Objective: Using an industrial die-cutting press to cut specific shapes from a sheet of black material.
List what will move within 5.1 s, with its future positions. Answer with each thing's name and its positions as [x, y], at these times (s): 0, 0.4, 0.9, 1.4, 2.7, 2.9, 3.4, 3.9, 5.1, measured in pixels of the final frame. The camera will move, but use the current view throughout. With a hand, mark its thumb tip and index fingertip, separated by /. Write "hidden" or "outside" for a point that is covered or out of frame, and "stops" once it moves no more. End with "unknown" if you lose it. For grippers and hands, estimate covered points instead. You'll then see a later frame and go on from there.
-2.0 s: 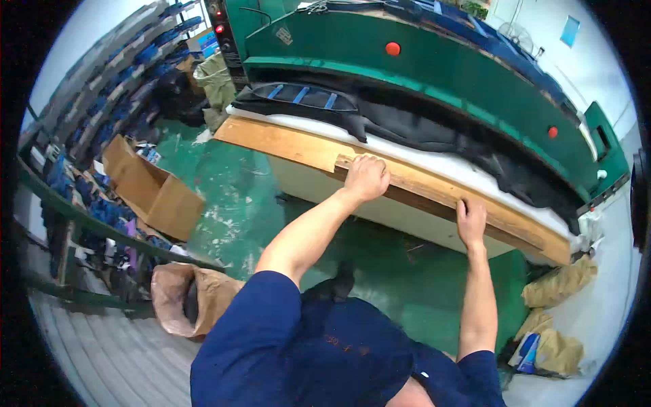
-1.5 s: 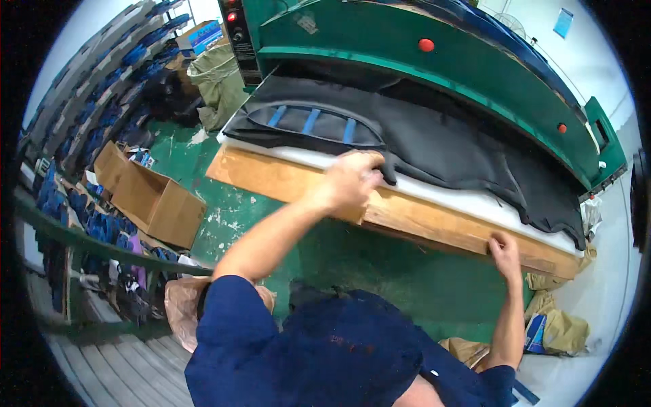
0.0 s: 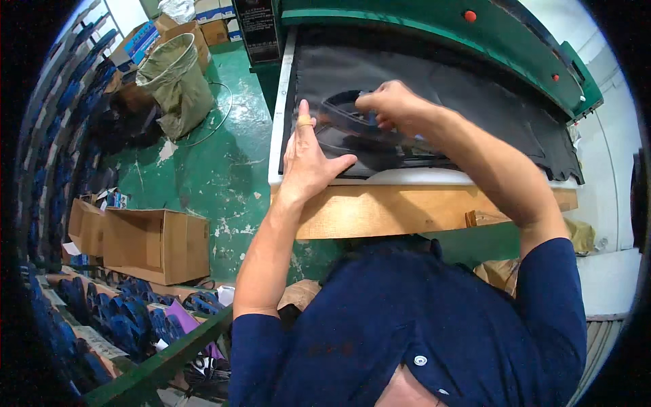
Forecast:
long oval blue cutting die: [381, 127] [494, 67] outside hidden outside outside outside hidden hidden
left hand: [351, 159]/[301, 103] [347, 168]/[314, 117] [339, 170]/[311, 125] [333, 166]/[318, 135] [335, 117]/[319, 95] [322, 115]/[308, 93] [383, 139]/[364, 121] [436, 162]/[414, 146] [378, 86]/[366, 77]
right hand: [359, 107]/[371, 114] [509, 23]/[495, 23] outside outside [375, 107]/[375, 85] [443, 94]/[438, 68] [567, 77]/[571, 71] [554, 51]/[556, 47] [411, 120]/[419, 106]

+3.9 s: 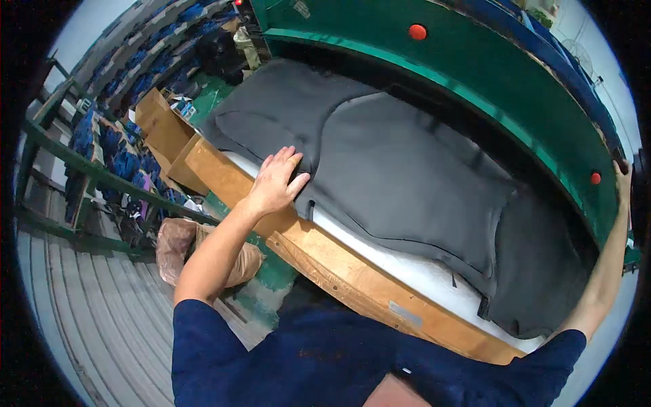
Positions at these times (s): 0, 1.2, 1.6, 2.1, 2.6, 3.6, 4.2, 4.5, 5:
wooden sliding tray with white cutting board: [356, 270] [356, 270] [356, 270] [356, 270] [356, 270] [359, 251] [370, 271] [354, 277] [384, 216]
left hand: [304, 177]/[296, 155] [298, 98]/[304, 92] [292, 126]/[304, 96] [286, 129]/[299, 101] [290, 128]/[302, 99] [293, 125]/[307, 95] [309, 245]/[313, 239] [299, 253]/[305, 244] [340, 199]/[343, 193]
right hand: [618, 159]/[623, 156] [306, 133]/[310, 121] [330, 150]/[344, 134] [320, 153]/[329, 141] [323, 150]/[330, 140] [442, 309]/[448, 305] [458, 342]/[453, 341] [448, 355]/[443, 356] [484, 297]/[477, 298]

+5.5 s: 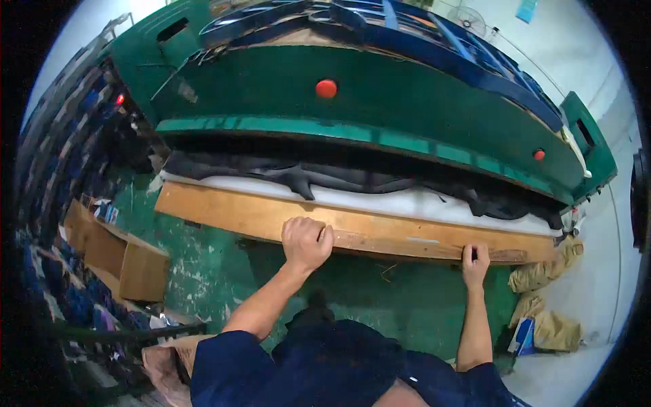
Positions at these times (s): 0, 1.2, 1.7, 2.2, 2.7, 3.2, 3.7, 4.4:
wooden sliding tray with white cutting board: [366, 224] [425, 227] [408, 226] [370, 220] [370, 226] [362, 269] [339, 318] [281, 357]
small D-shaped cutting die: [267, 163] [267, 163] [267, 163] [267, 163] [267, 163] [267, 163] [267, 163] [253, 220]
left hand: [327, 228]/[323, 231] [323, 124]/[322, 128] [324, 212]/[319, 215] [344, 221]/[333, 227] [345, 234]/[337, 232] [335, 288]/[326, 284] [244, 242]/[240, 228] [230, 221]/[225, 197]
right hand: [470, 245]/[470, 248] [524, 169]/[520, 175] [457, 223]/[455, 224] [425, 231]/[429, 238] [425, 238]/[427, 237] [425, 291]/[427, 288] [420, 352]/[419, 347] [238, 222]/[240, 211]

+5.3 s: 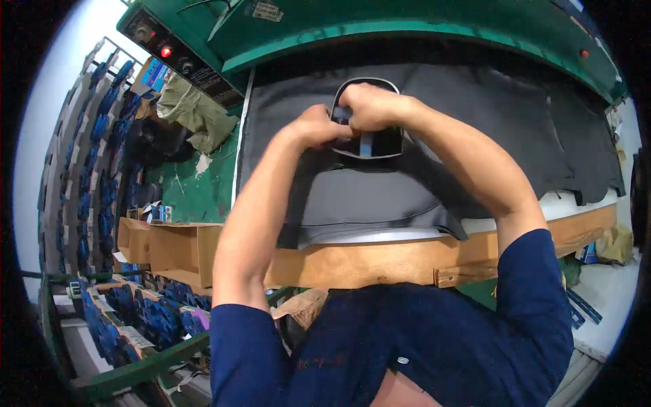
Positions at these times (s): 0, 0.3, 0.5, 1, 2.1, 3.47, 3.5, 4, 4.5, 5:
wooden sliding tray with white cutting board: [448, 249] [448, 249] [448, 249] [448, 249] [448, 249] [477, 230] [476, 227] [477, 249] [464, 189] [459, 143]
small D-shaped cutting die: [367, 122] [388, 125] [397, 127] [345, 120] [295, 136] [357, 132] stops
left hand: [354, 133]/[338, 124] [304, 129]/[292, 111] [297, 151]/[285, 130] [276, 137]/[273, 127] [288, 143]/[279, 131] [428, 240]/[425, 223] [441, 251]/[439, 237] [445, 266]/[449, 263] [441, 212]/[441, 210] [438, 156]/[436, 159]
right hand: [357, 122]/[350, 114] [385, 107]/[399, 105] [410, 118]/[407, 106] [353, 104]/[362, 89] [405, 75]/[407, 65] [570, 243]/[572, 238] [570, 241]/[571, 237] [568, 249]/[567, 238] [562, 201]/[558, 194] [550, 165]/[548, 164]

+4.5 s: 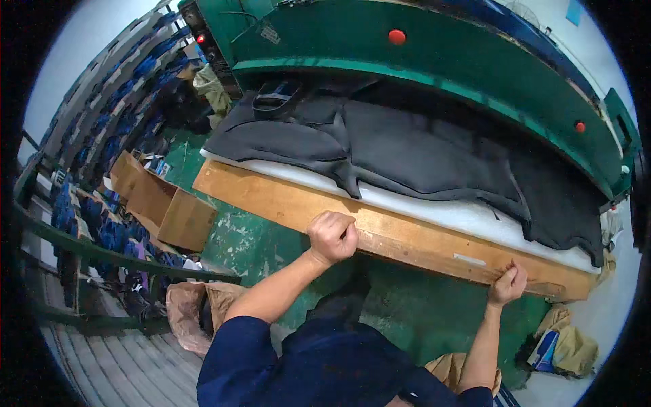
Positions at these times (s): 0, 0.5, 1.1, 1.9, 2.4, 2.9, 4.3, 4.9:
wooden sliding tray with white cutting board: [402, 230] [415, 188] [421, 203] [421, 203] [421, 203] [418, 195] [408, 210] [388, 277]
left hand: [348, 225]/[349, 224] [367, 177]/[365, 181] [383, 128]/[381, 124] [401, 61]/[396, 61] [388, 107]/[385, 105] [382, 153]/[376, 157] [378, 218]/[368, 218] [257, 134]/[253, 119]
right hand: [512, 270]/[510, 263] [506, 227]/[505, 228] [547, 196]/[546, 193] [575, 139]/[573, 147] [553, 158]/[552, 168] [483, 193]/[484, 199] [474, 246]/[477, 243] [464, 304]/[466, 299]

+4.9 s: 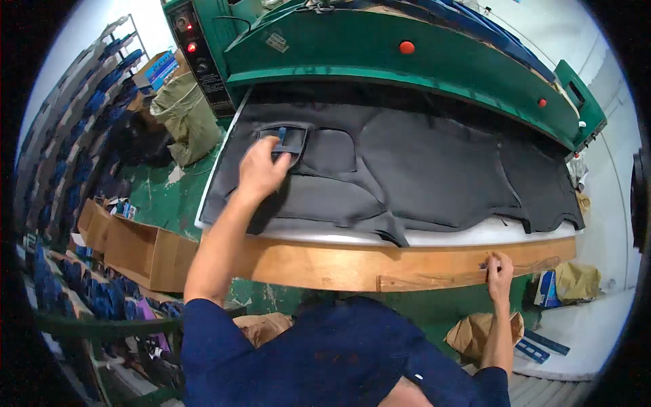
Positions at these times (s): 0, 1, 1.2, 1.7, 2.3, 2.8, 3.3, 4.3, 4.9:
wooden sliding tray with white cutting board: [417, 259] [377, 273] stops
small D-shaped cutting die: [282, 143] [279, 158] [281, 157] [280, 160] [278, 143] [287, 164] [424, 158] [551, 82] hidden
left hand: [289, 156]/[279, 141] [278, 155]/[263, 140] [280, 155]/[265, 141] [279, 156]/[264, 141] [275, 139]/[268, 141] [277, 144]/[273, 150] [390, 138]/[382, 136] [317, 220]/[305, 213] [312, 163]/[300, 145]
right hand: [493, 257]/[492, 253] [297, 165]/[292, 154] [296, 163]/[291, 155] [290, 162]/[286, 158] [291, 150]/[286, 140] [301, 179]/[302, 161] [424, 212]/[432, 202] [543, 80]/[547, 77] [532, 29]/[531, 20]

